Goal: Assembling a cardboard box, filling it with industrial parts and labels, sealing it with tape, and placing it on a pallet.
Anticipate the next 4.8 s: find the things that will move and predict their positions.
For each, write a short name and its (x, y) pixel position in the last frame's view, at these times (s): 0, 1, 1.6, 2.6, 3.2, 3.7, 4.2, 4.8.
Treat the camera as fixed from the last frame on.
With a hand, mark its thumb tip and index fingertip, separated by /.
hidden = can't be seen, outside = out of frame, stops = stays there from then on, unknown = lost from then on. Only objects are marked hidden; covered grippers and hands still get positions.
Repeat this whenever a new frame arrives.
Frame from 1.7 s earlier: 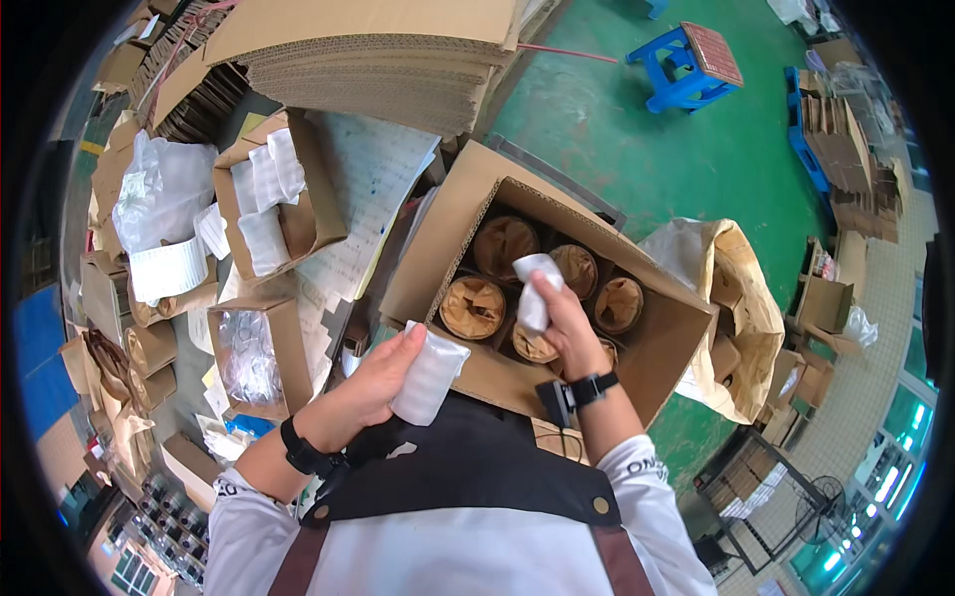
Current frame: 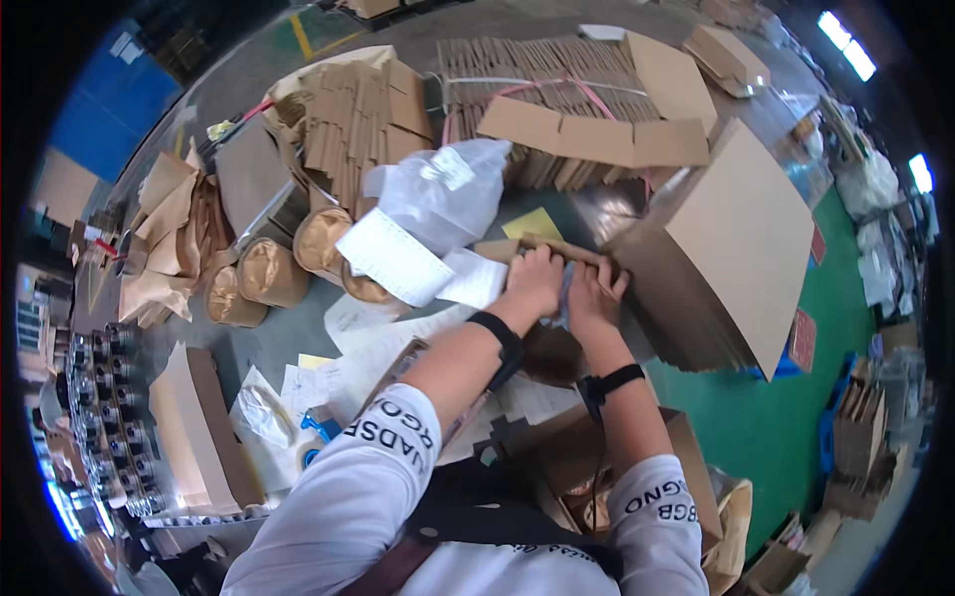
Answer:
white foam-wrapped part: hidden hidden (679, 451) (653, 509) stops
white foam-wrapped part: hidden (554, 336) (665, 452) (617, 528) (585, 467) hidden hidden hidden
white foam-wrapped part: hidden hidden hidden hidden (512, 269) (512, 269) (521, 282) (530, 308)
white foam-wrapped part: hidden hidden hidden hidden (546, 356) (500, 336) (538, 344) (551, 352)
left hand: (552, 297)/(553, 265) (534, 346)/(552, 302) (613, 435)/(642, 397) (611, 502)/(602, 503) (594, 518)/(586, 511) (499, 311)/(490, 300) (518, 364)/(524, 352) (534, 372)/(554, 341)
right hand: (575, 281)/(578, 266) (569, 354)/(571, 321) (685, 451)/(672, 431) (652, 504)/(654, 502) (566, 456)/(579, 452) (616, 376)/(622, 380) (528, 317)/(540, 261) (530, 324)/(545, 297)

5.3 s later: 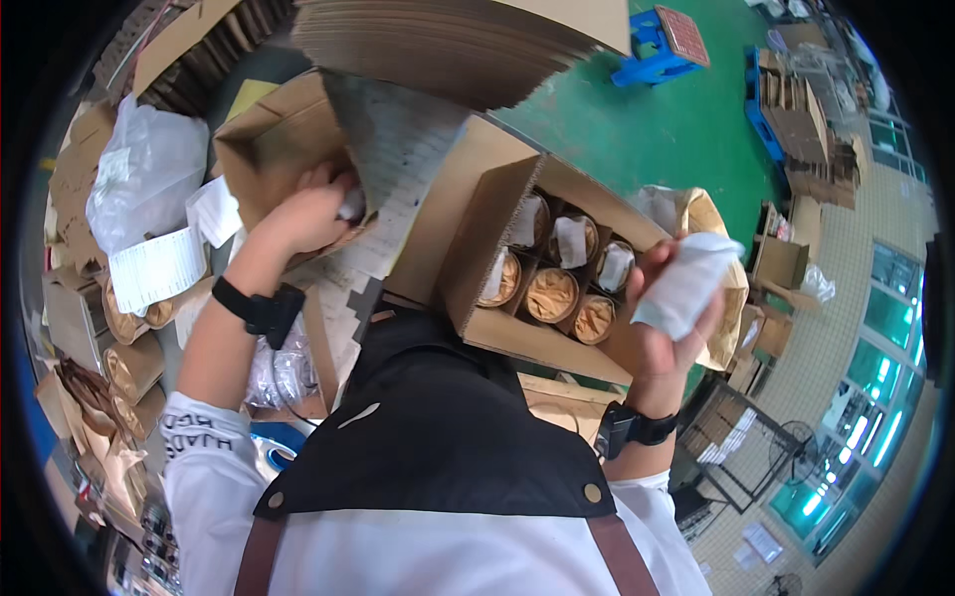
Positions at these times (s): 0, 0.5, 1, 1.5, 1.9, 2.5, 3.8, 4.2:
small cardboard box: (291, 164) (291, 164) (291, 164) (299, 163) (716, 234) hidden hidden hidden
white foam-wrapped part: (685, 285) (538, 297) (551, 299) stops
white foam-wrapped part: (351, 204) (307, 189) (601, 328) stops
long white label strip: (158, 268) (158, 268) (158, 268) (158, 268) (158, 268) (158, 268) (351, 281) (401, 125)
left hand: (345, 223)/(346, 184) (326, 210)/(306, 158) (575, 341)/(563, 308) (353, 247)/(347, 226) (601, 465)/(632, 459) (432, 335)/(419, 308) (63, 313)/(80, 257) (241, 231)/(256, 183)
right hand: (724, 281)/(683, 235) (539, 309)/(553, 284) (586, 329)/(588, 313) (578, 276)/(575, 248) (689, 371)/(702, 366) (680, 320)/(680, 292) (731, 308)/(723, 278) (589, 311)/(560, 253)

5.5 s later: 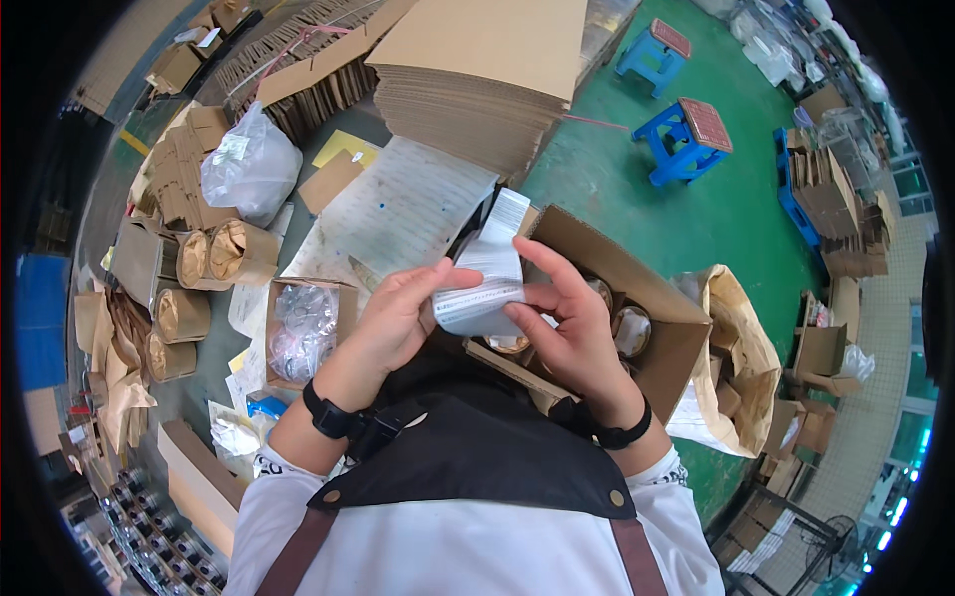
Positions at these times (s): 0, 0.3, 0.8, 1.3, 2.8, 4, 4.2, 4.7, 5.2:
long white label strip: (480, 286) (481, 298) (328, 296) (402, 349) (388, 323) (496, 331) (463, 321) (481, 328) (469, 326)
small white label: hidden hidden hidden hidden hidden hidden hidden (527, 328) (549, 346)
left hand: (439, 263)/(474, 270) (448, 254)/(499, 270) (292, 299)/(314, 275) (404, 350)/(396, 296) (389, 313)/(368, 262) (465, 295)/(502, 308) (429, 286)/(467, 289) (456, 295)/(487, 299) (439, 294)/(466, 295)
right hand: (516, 310)/(519, 249) (523, 322)/(512, 303) (568, 287)/(565, 280) (536, 281)/(550, 253) (541, 275)/(553, 261) (556, 344)/(555, 331) (592, 304)/(591, 294) (539, 338)/(529, 319) (573, 320)/(571, 311)

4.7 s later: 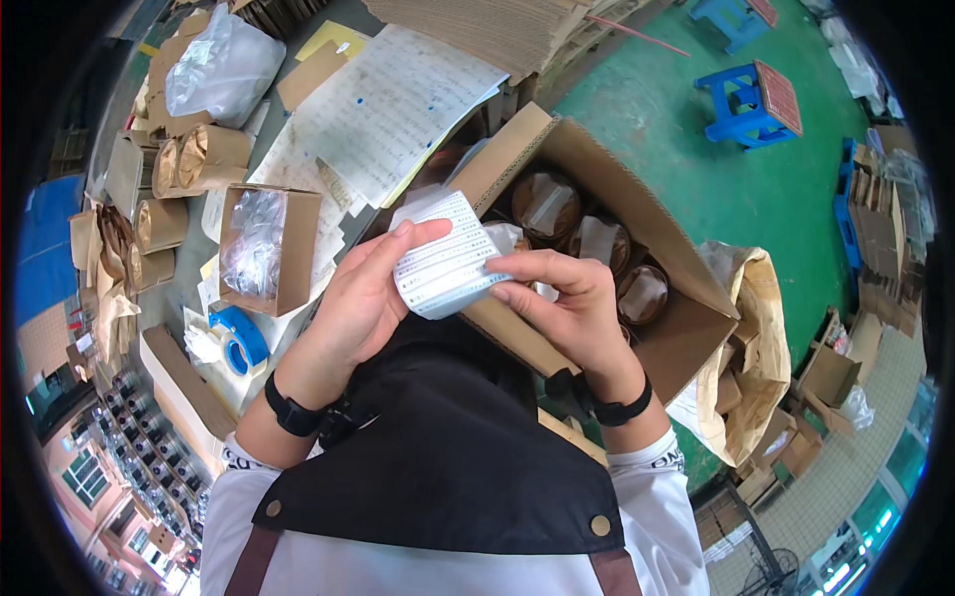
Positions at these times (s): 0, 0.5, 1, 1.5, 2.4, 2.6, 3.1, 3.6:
long white label strip: (445, 261) (443, 253) (409, 244) (463, 272) (423, 230) (454, 258) (463, 276) (447, 252)
small white label: (485, 279) (525, 300) hidden hidden hidden hidden hidden hidden
left hand: (397, 220)/(448, 228) (379, 215)/(425, 218) (360, 228)/(389, 207) (451, 277)/(464, 236) (376, 212)/(385, 178) (442, 270)/(443, 210) (428, 246)/(467, 253) (394, 233)/(429, 223)
right hand: (500, 294)/(489, 266) (564, 273)/(564, 261) (597, 256)/(625, 233) (511, 301)/(512, 248) (560, 315)/(575, 291) (543, 284)/(564, 252) (514, 323)/(510, 310) (645, 294)/(658, 283)

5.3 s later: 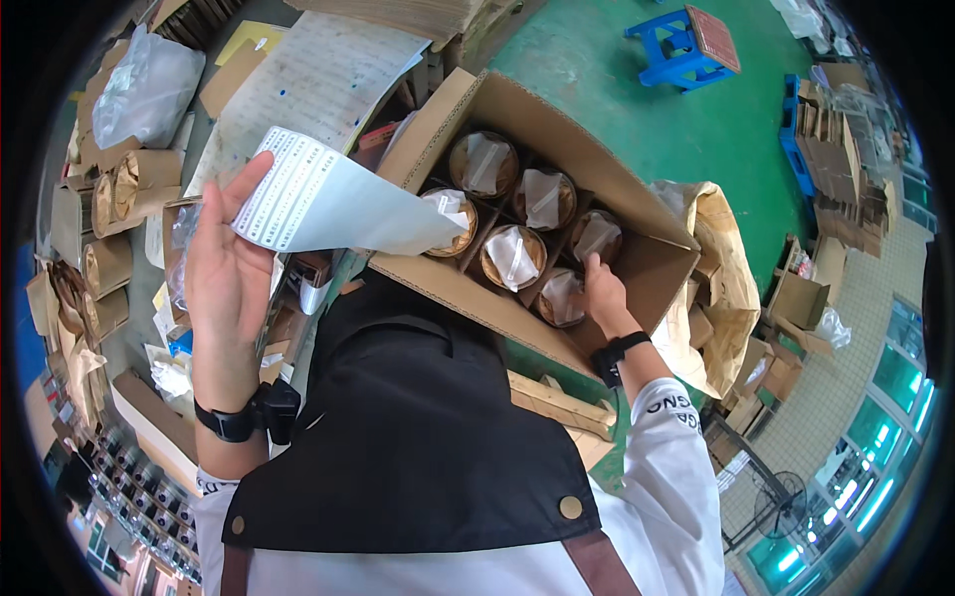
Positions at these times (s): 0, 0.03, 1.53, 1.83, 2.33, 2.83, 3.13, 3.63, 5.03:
long white label strip: (321, 197) (312, 199) (229, 101) stops
bunch of bagged metal rings: hidden hidden hidden hidden (233, 235) (173, 253) (185, 248) (142, 266) (460, 202)
left hand: (204, 189)/(267, 160) (197, 195)/(258, 165) (178, 146)/(185, 143) (137, 187)/(141, 184) (230, 249)/(234, 217) (169, 275)/(164, 240) (169, 242)/(184, 225) (139, 271)/(145, 253) (469, 203)/(480, 205)
right hand: (581, 287)/(585, 275) (582, 282)/(588, 270) outside unknown

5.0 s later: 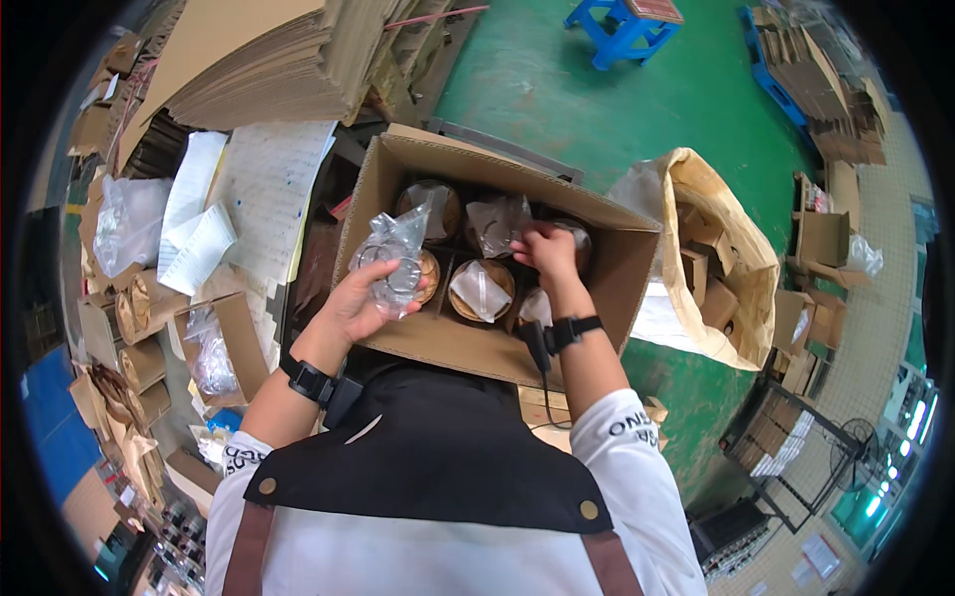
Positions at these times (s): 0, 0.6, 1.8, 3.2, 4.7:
bunch of bagged metal rings: (389, 261) (351, 273) (327, 310) (224, 333) hidden
metal ring in clear bag: hidden (367, 277) (398, 276) (354, 291) hidden
left hand: (395, 260)/(412, 256) (372, 269)/(367, 253) (331, 305)/(335, 285) (230, 334)/(215, 300) (365, 279)/(348, 231)
right hand: (527, 228)/(520, 226) (389, 258)/(393, 251) (432, 272)/(425, 268) (555, 304)/(569, 278) (603, 336)/(634, 314)

